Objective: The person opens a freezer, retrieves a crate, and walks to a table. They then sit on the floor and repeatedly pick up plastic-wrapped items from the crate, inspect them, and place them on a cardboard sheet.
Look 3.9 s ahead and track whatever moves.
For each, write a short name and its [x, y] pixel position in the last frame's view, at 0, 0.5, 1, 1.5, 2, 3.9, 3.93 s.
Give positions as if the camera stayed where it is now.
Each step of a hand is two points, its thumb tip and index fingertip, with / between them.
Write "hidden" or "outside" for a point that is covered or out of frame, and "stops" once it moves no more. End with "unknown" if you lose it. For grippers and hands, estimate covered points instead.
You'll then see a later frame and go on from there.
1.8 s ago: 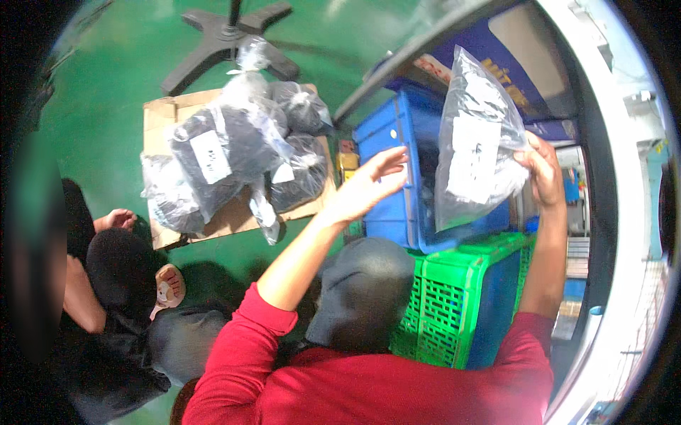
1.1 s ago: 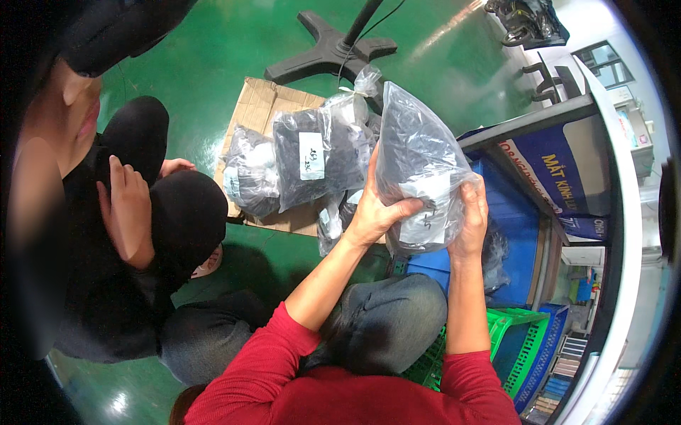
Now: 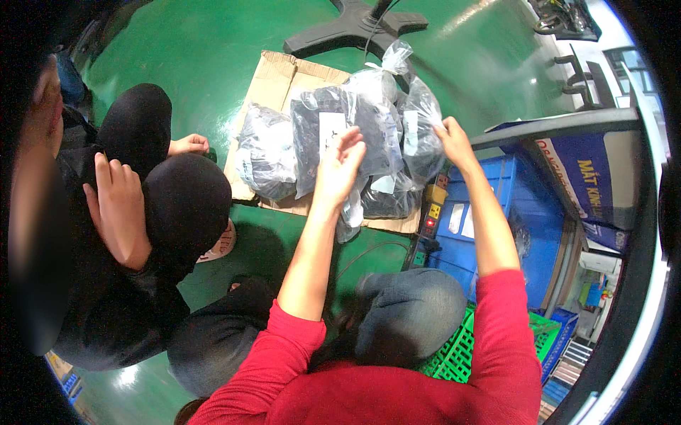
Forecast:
clear bag of dark parts with a large white label: [422, 133] [432, 157] [444, 164] [440, 161] [439, 142] [414, 126] [414, 126]
left hand: [366, 144]/[359, 129] [425, 144]/[392, 105] [440, 149]/[410, 112] [398, 123]/[411, 111] [384, 110]/[367, 94] [444, 209]/[447, 205] [444, 210]/[447, 206]
right hand: [438, 126]/[445, 127] [483, 166]/[481, 169] [494, 168]/[490, 173] [491, 166]/[488, 174] [476, 132]/[475, 135] [482, 196]/[492, 193] [481, 197]/[492, 193]

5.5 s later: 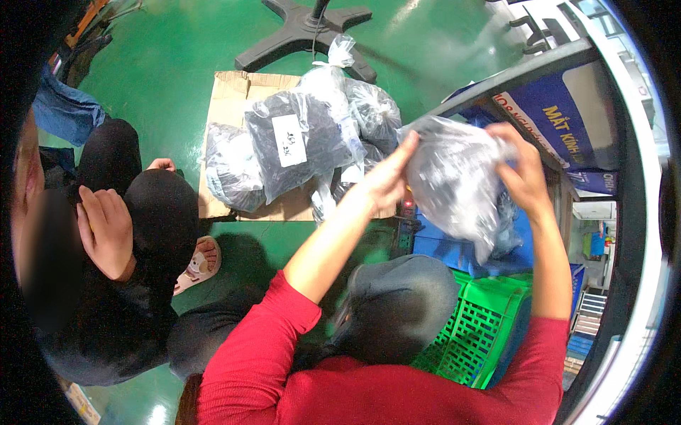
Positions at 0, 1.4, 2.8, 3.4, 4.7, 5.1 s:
knotted clear bag of dark parts: [455, 181] [372, 109] stops
knotted clear bag of dark parts: hidden [492, 213] [463, 158] [385, 110] [355, 121] [355, 121]
knotted clear bag of dark parts: hidden hidden hidden hidden [491, 221] [526, 203]
left hand: [412, 134]/[432, 143] [396, 82]/[375, 67] [460, 154]/[456, 133] [364, 100]/[359, 94] [401, 83]/[389, 61] [445, 154]/[445, 147]
right hand: [491, 166]/[487, 138] [502, 213]/[508, 216] [499, 173]/[491, 141] [425, 110]/[420, 88] [502, 205]/[502, 202] [545, 195]/[550, 189]

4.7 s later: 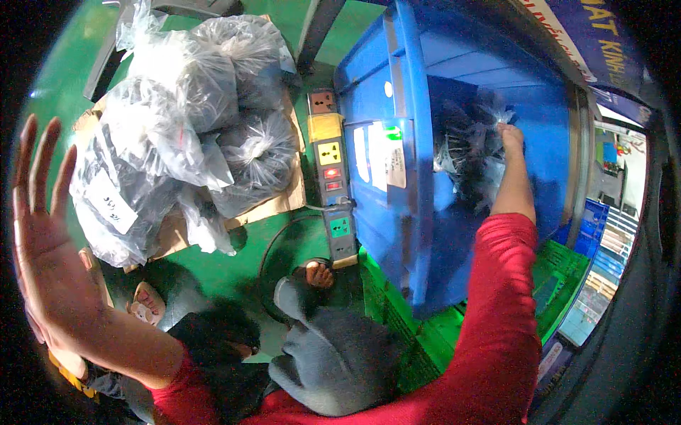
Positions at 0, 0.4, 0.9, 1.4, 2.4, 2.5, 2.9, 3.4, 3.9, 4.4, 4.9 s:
knotted clear bag of dark parts: [487, 149] [540, 160] [320, 405] [93, 319] [130, 155] [136, 146] [124, 164] stops
clear bag of black parts with a white label: hidden hidden hidden hidden [465, 144] [476, 142] [488, 163] [501, 272] [190, 274] [252, 158] [256, 145]
right hand: [500, 127]/[500, 123] [579, 156]/[588, 143] unknown

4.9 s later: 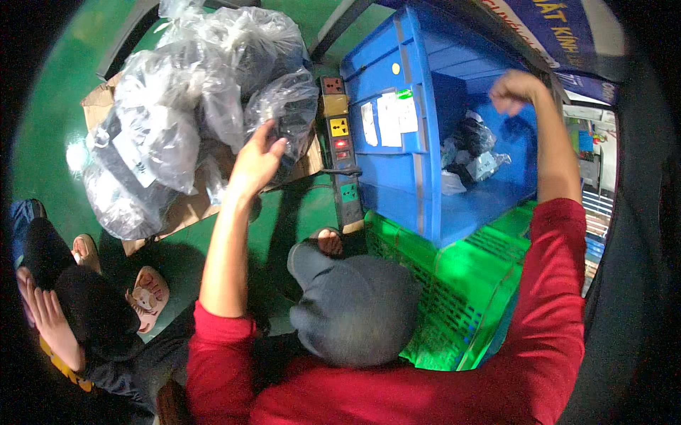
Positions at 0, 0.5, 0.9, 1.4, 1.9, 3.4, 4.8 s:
clear bag of black parts with a white label: [283, 112] [289, 114] [283, 118] [275, 118] [288, 145] stops
clear labelled bag of black pieces: [473, 136] [473, 136] [472, 132] [496, 119] [412, 155] [283, 94] [283, 94]
small clear bag of dark parts: [485, 166] [485, 166] [485, 166] [485, 166] hidden [524, 69] [283, 113]
small crumpled clear bag of dark parts: [452, 157] [452, 157] [452, 157] [452, 157] [452, 157] [452, 157] [461, 146]
left hand: [277, 140]/[268, 121] [265, 126]/[269, 124] [268, 130]/[270, 126] [270, 140]/[266, 125] [369, 176]/[320, 75] [258, 127]/[239, 111] [253, 145]/[231, 112]
right hand: [489, 94]/[493, 101] [487, 145]/[500, 142] [485, 141]/[485, 140] [514, 105]/[515, 110] [500, 73]/[445, 47] [532, 67]/[525, 55] [470, 139]/[473, 145]

